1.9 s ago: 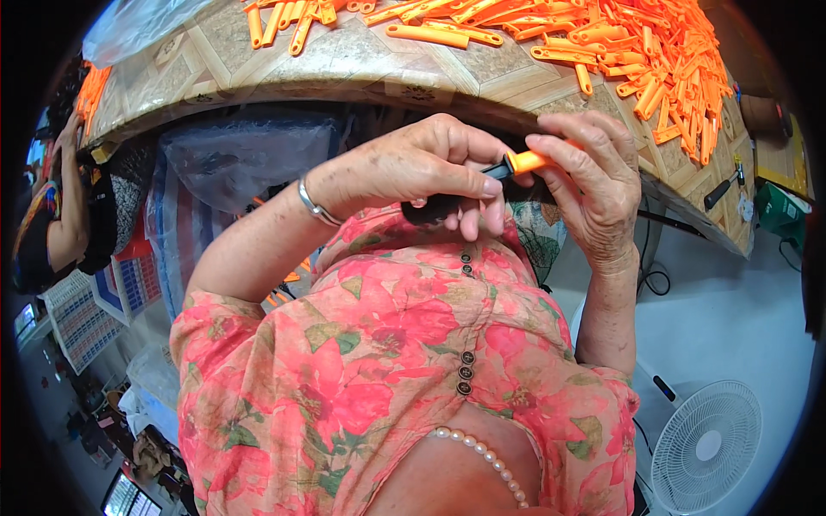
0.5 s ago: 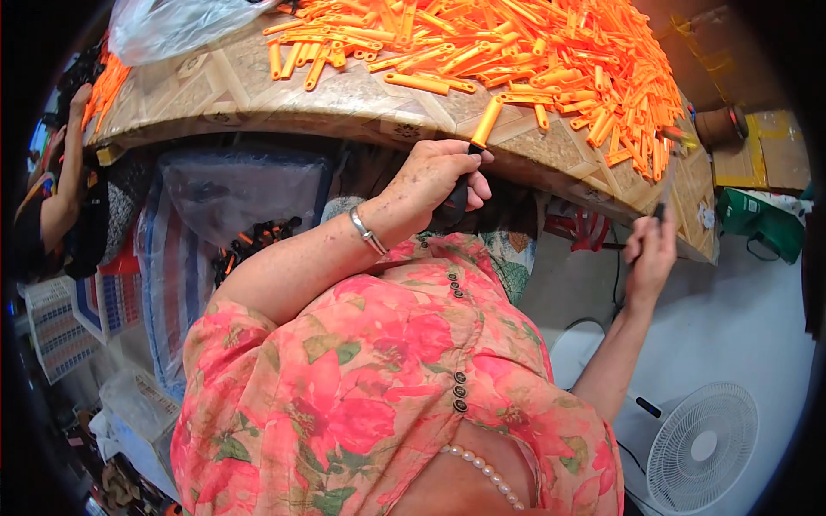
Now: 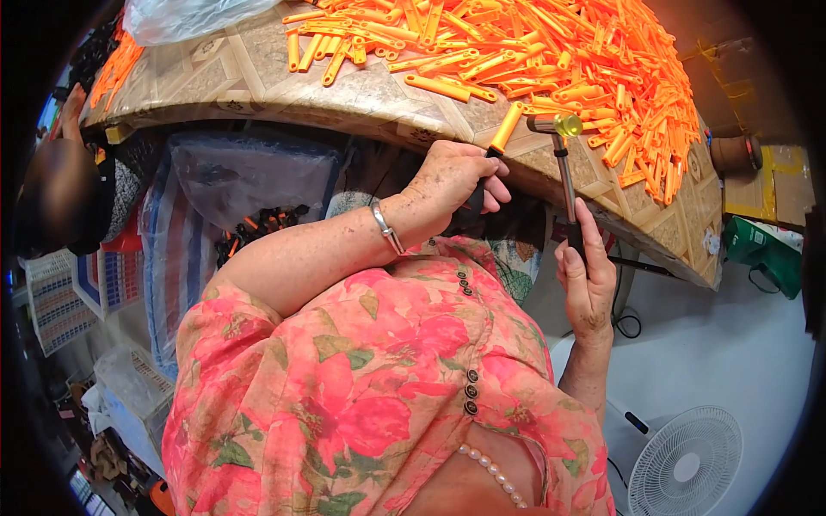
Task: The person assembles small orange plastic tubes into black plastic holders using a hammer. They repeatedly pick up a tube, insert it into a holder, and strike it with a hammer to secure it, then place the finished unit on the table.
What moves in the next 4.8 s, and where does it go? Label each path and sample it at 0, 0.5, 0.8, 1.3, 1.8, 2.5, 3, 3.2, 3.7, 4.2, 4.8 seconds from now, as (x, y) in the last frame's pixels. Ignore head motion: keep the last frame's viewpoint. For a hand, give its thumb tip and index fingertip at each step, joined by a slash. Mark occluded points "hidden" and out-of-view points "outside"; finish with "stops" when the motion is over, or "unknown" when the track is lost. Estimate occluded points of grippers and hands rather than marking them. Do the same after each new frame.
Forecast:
small hammer with black grip: (567, 184) (537, 184) (540, 202) (540, 190) (565, 194) (558, 192) (531, 195) (558, 189) (638, 201) (700, 229) (685, 190)
black utensil with orange handle: (494, 154) (492, 155) (492, 153) (492, 153) (493, 152) (493, 151) (492, 152) (493, 152) (492, 155) (463, 153) hidden
left hand: (496, 161)/(504, 175) (496, 161)/(505, 175) (496, 162)/(506, 174) (496, 159)/(506, 173) (497, 160)/(507, 174) (497, 159)/(507, 173) (497, 158)/(508, 172) (497, 158)/(507, 172) (496, 163)/(508, 171) (462, 156)/(474, 161) (210, 231)/(199, 229)
right hand: (560, 249)/(569, 202) (551, 245)/(552, 196) (551, 258)/(551, 213) (553, 256)/(555, 209) (552, 255)/(562, 210) (551, 255)/(557, 208) (544, 252)/(553, 207) (546, 253)/(560, 210) (602, 245)/(632, 214) (683, 233)/(700, 231) (679, 209)/(693, 203)

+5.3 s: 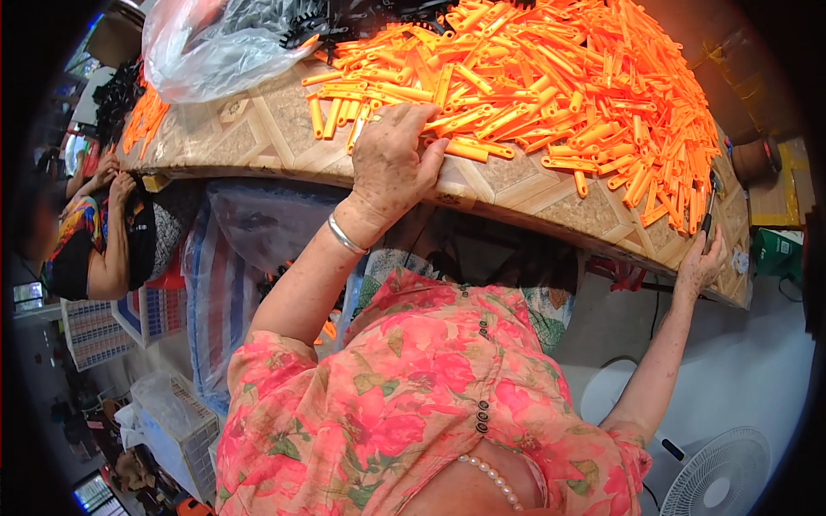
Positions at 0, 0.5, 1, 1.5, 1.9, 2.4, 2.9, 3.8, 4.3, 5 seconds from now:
black toothed utensil head: hidden hidden hidden hidden (525, 124) (514, 283) (538, 282) (521, 272) (513, 263) hidden
orange plastic handle half: hidden hidden hidden (579, 210) (603, 209) (570, 232) (572, 278) (546, 262) (540, 266) (532, 284)
left hand: (436, 139)/(435, 110) (444, 129)/(444, 106) (524, 106)/(519, 70) outside (538, 89)/(553, 118) (552, 271)/(556, 279) (543, 285)/(540, 289) (522, 262)/(522, 256) (522, 277)/(517, 260) (509, 293)/(494, 278)
right hand: (702, 231)/(718, 224) (677, 194)/(696, 171) (547, 158)/(542, 126) (589, 216)/(588, 195) (601, 215)/(601, 209) (572, 240)/(572, 228) (574, 287)/(570, 267) (552, 272)/(548, 249) (546, 275)/(541, 251) (528, 283)/(533, 283)

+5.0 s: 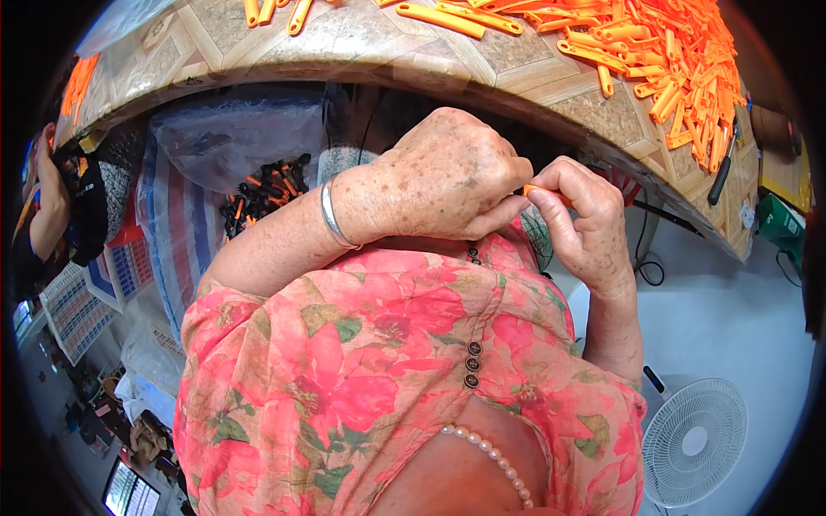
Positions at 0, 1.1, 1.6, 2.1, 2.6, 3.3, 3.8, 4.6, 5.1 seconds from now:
small hammer with black grip: (725, 160) (725, 160) (725, 160) (725, 160) (725, 160) (726, 146) (645, 138) (578, 130) (568, 152)
black toothed utensil head: hidden hidden hidden (456, 186) (461, 210) (458, 165) (473, 153) (477, 149) (480, 150)
orange plastic handle half: (539, 193) (517, 176) (509, 179) (535, 172) (533, 179) (504, 78) (511, 60) stops
left hand: (511, 202)/(492, 182) (492, 189)/(485, 171) (483, 186)/(471, 173) (505, 162)/(522, 170) (505, 203)/(524, 203) (484, 128)/(503, 129) (494, 109)/(513, 114) (497, 104)/(515, 115) (499, 105)/(518, 115)
right hand: (535, 191)/(541, 192) (518, 184)/(520, 179) (511, 187)/(523, 183) (539, 174)/(543, 156) (538, 187)/(535, 161) (718, 171)/(731, 161) (629, 195)/(650, 150) (585, 190)/(587, 139) (575, 204)/(576, 159)

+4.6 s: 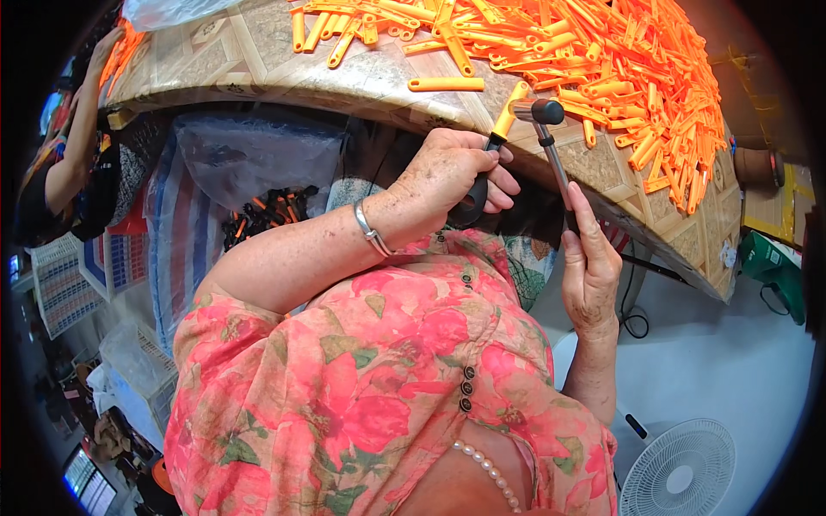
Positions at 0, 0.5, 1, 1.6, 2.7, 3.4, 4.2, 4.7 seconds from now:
small hammer with black grip: (558, 172) (549, 190) (546, 179) (528, 187) (707, 208) stops
black toothed utensil head: (474, 191) (476, 192) (476, 194) (474, 196) (473, 199) (382, 150) (444, 163) (470, 205)
orange plastic handle half: (511, 110) (510, 110) (510, 110) (510, 108) (526, 117) (378, 60) (483, 98) (531, 133)
orange plastic handle half: hidden hidden hidden hidden hidden hidden (525, 135) (525, 169)
left hand: (494, 152)/(508, 163) (496, 153)/(511, 163) (495, 151)/(510, 161) (496, 152)/(511, 162) (506, 152)/(510, 164) (389, 108)/(401, 100) (470, 142)/(479, 132) (504, 157)/(511, 167)
right hand: (566, 230)/(568, 183) (557, 243)/(558, 200) (560, 237)/(564, 193) (548, 243)/(549, 202) (665, 187)/(682, 170) (472, 98)/(482, 74) (552, 161)/(559, 158) (528, 187)/(538, 162)

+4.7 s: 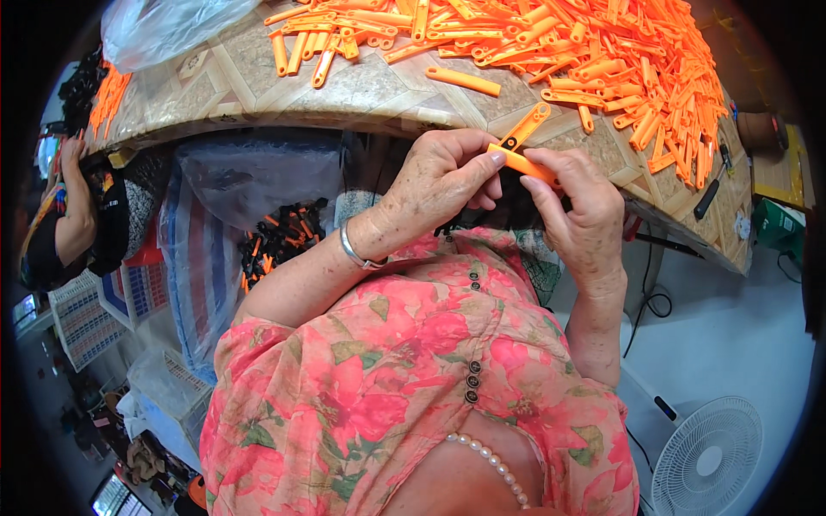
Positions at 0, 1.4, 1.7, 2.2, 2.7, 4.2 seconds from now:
black toothed utensil head: (472, 206) (481, 192) (482, 196) (485, 195) hidden hidden
orange plastic handle half: (525, 126) (528, 196) (528, 199) (529, 199) (524, 200) (531, 256)
orange plastic handle half: (524, 164) (528, 193) (528, 195) (529, 194) (522, 197) (529, 253)
left hand: (501, 155)/(510, 163) (496, 212)/(498, 198) (492, 213)/(497, 197) (497, 210)/(502, 194) (496, 210)/(495, 198) (515, 269)/(523, 256)
right hand: (529, 182)/(536, 156) (539, 208)/(536, 182) (541, 211)/(531, 182) (538, 212)/(533, 182) (531, 210)/(529, 183) (536, 258)/(535, 244)

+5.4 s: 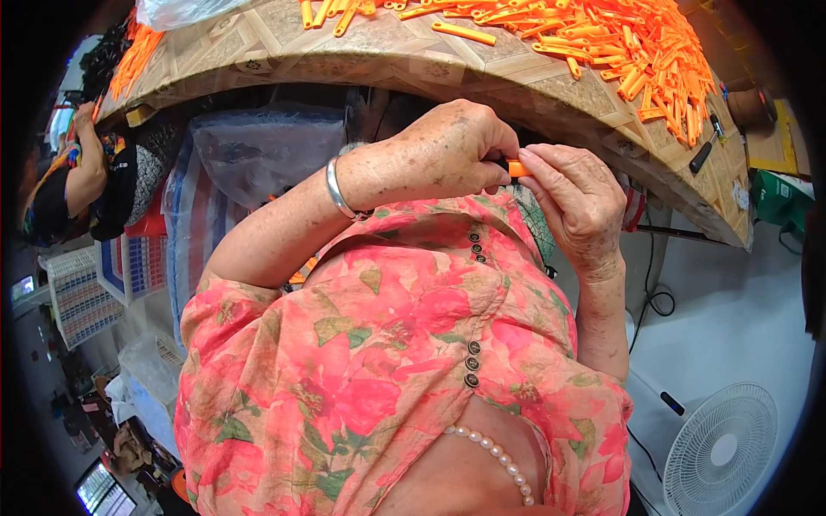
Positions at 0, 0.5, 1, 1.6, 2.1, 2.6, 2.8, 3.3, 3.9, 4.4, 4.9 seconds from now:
small hammer with black grip: (707, 144) (707, 144) (707, 144) (707, 144) (707, 144) (720, 161) (724, 147) (561, 119) (549, 100) (724, 152) (716, 159)
black toothed utensil head: hidden hidden hidden (480, 164) (443, 166) (489, 128) (488, 125) (487, 116) (485, 111) (287, 167) hidden
orange plastic handle half: (520, 170) (532, 170) (535, 183) (522, 177) (522, 109) (517, 66) (514, 67) (515, 60) (512, 59) (246, 123) hidden
orange plastic handle half: (520, 166) (533, 164) (536, 178) (522, 173) (521, 106) (515, 65) (512, 66) (513, 59) (510, 57) (244, 122) hidden
left hand: (499, 173)/(509, 161) (506, 171)/(508, 156) (502, 179)/(500, 171) (497, 167)/(498, 154) (492, 123)/(500, 141) (511, 87)/(515, 107) (507, 92)/(516, 104) (502, 82)/(512, 97) (501, 81)/(511, 96) (274, 139)/(281, 138) (237, 159)/(220, 152)
right hand: (527, 178)/(527, 155) (531, 178)/(538, 152) (523, 184)/(532, 178) (524, 188)/(530, 166) (643, 131)/(664, 112) (713, 161)/(714, 159) (714, 164)/(715, 154) (580, 171)/(582, 127) (569, 154)/(572, 109) (706, 168)/(722, 162) (697, 156)/(713, 152)

